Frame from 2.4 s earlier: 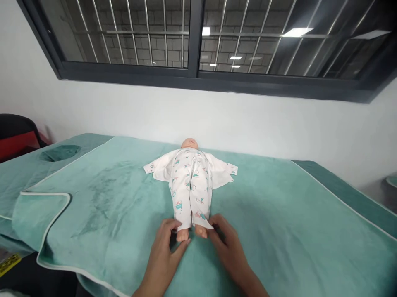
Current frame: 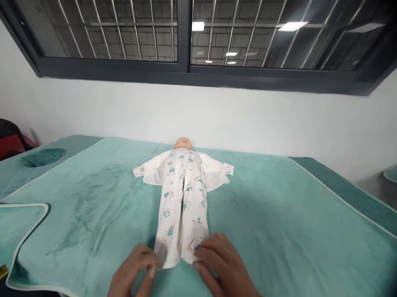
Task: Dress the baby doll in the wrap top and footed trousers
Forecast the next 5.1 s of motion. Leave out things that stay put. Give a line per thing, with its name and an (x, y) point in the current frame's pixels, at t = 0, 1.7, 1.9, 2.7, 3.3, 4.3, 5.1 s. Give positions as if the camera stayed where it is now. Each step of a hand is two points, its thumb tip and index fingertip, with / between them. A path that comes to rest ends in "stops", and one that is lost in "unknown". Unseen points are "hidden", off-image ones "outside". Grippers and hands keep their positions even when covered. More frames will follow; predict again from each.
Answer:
white printed baby wrap top: (184, 164) (184, 164) (184, 164) (186, 166) (184, 166) (185, 166) (187, 172)
right hand: (198, 259)/(195, 260) (186, 188)/(185, 179) (187, 188)/(185, 179) (218, 191)/(211, 186) (201, 160)/(204, 165) (196, 184)/(199, 185) (198, 168)/(198, 172)

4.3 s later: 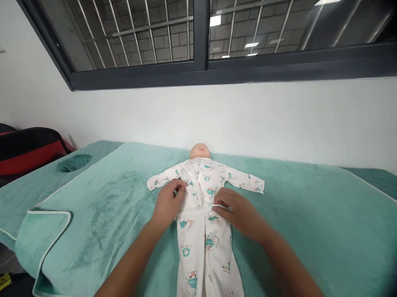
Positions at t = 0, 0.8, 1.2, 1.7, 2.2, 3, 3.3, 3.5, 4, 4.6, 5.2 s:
white printed baby wrap top: (202, 183) (203, 187) (202, 190) (200, 190) stops
left hand: (184, 190)/(188, 192) (199, 161)/(204, 159) (197, 157)/(200, 158) (194, 155)/(197, 156) (198, 155)/(199, 157) (198, 154)/(197, 157) (199, 158)/(197, 155) (197, 159)/(196, 154) (197, 159)/(198, 156) (195, 160)/(202, 157) (191, 165)/(197, 165)
right hand: (217, 208)/(221, 211) (219, 187)/(218, 193) (208, 166)/(209, 168) (203, 158)/(205, 163) (202, 154)/(201, 157) (198, 158)/(198, 158) (197, 161)/(197, 159) (198, 159)/(198, 157) (203, 159)/(202, 157) (207, 160)/(201, 162) (199, 171)/(198, 167)

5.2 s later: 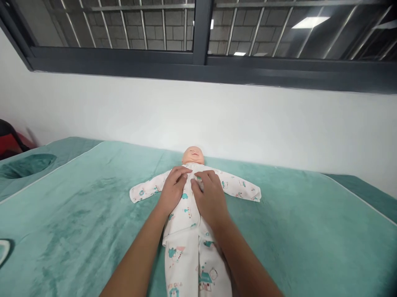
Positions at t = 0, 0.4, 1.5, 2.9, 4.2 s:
left hand: (186, 173)/(193, 172) (193, 177)/(194, 179) (192, 173)/(194, 178) (195, 176)/(196, 181) (193, 181)/(194, 180)
right hand: (196, 180)/(194, 175) (201, 180)/(200, 182) (201, 174)/(198, 177) stops

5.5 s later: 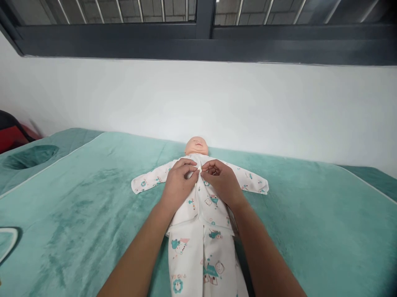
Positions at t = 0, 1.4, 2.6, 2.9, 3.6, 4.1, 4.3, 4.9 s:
left hand: (197, 171)/(200, 175) (191, 168)/(199, 170) (192, 170)/(198, 157) (191, 170)/(198, 156) (192, 173)/(195, 174) (196, 186)/(195, 188) (193, 182)/(192, 184) (198, 183)/(200, 185)
right hand: (204, 174)/(204, 171) (204, 170)/(203, 170) (202, 167)/(198, 159) (202, 167)/(198, 157) (210, 165)/(212, 173) (206, 188)/(208, 196) (202, 189)/(206, 194) (205, 179)/(210, 188)

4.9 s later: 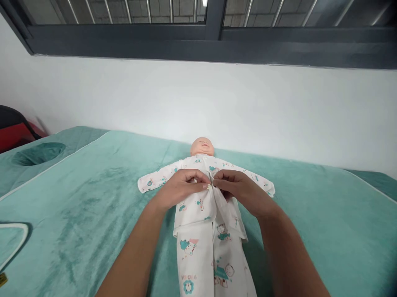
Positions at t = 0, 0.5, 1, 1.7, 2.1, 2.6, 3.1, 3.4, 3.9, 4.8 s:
left hand: (207, 185)/(209, 186) (210, 184)/(207, 185) (208, 185)/(204, 187) (206, 187)/(205, 189) (200, 190)/(204, 184) (201, 187)/(203, 182) (204, 184)/(204, 185) (202, 187)/(204, 183) (204, 189)/(205, 185) (196, 195)/(203, 192)
right hand: (214, 180)/(219, 190) (211, 179)/(217, 189) (212, 189)/(212, 189) (207, 193)/(210, 185) (210, 193)/(211, 187) (208, 191)/(211, 187) (208, 189)/(210, 187) (208, 191)/(211, 188) (210, 193)/(210, 187) (216, 202)/(218, 179)

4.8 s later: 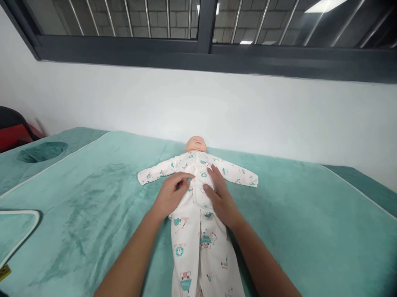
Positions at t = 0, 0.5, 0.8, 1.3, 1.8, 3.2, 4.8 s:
left hand: (189, 181)/(195, 179) (176, 212)/(182, 205) (168, 216)/(176, 211) (175, 213)/(180, 203) (193, 212)/(196, 212) (136, 177)/(140, 167) outside
right hand: (206, 186)/(208, 169) (227, 219)/(221, 212) (232, 221)/(230, 222) (237, 223)/(235, 223) (239, 222)/(237, 221) (257, 173)/(258, 168) unknown

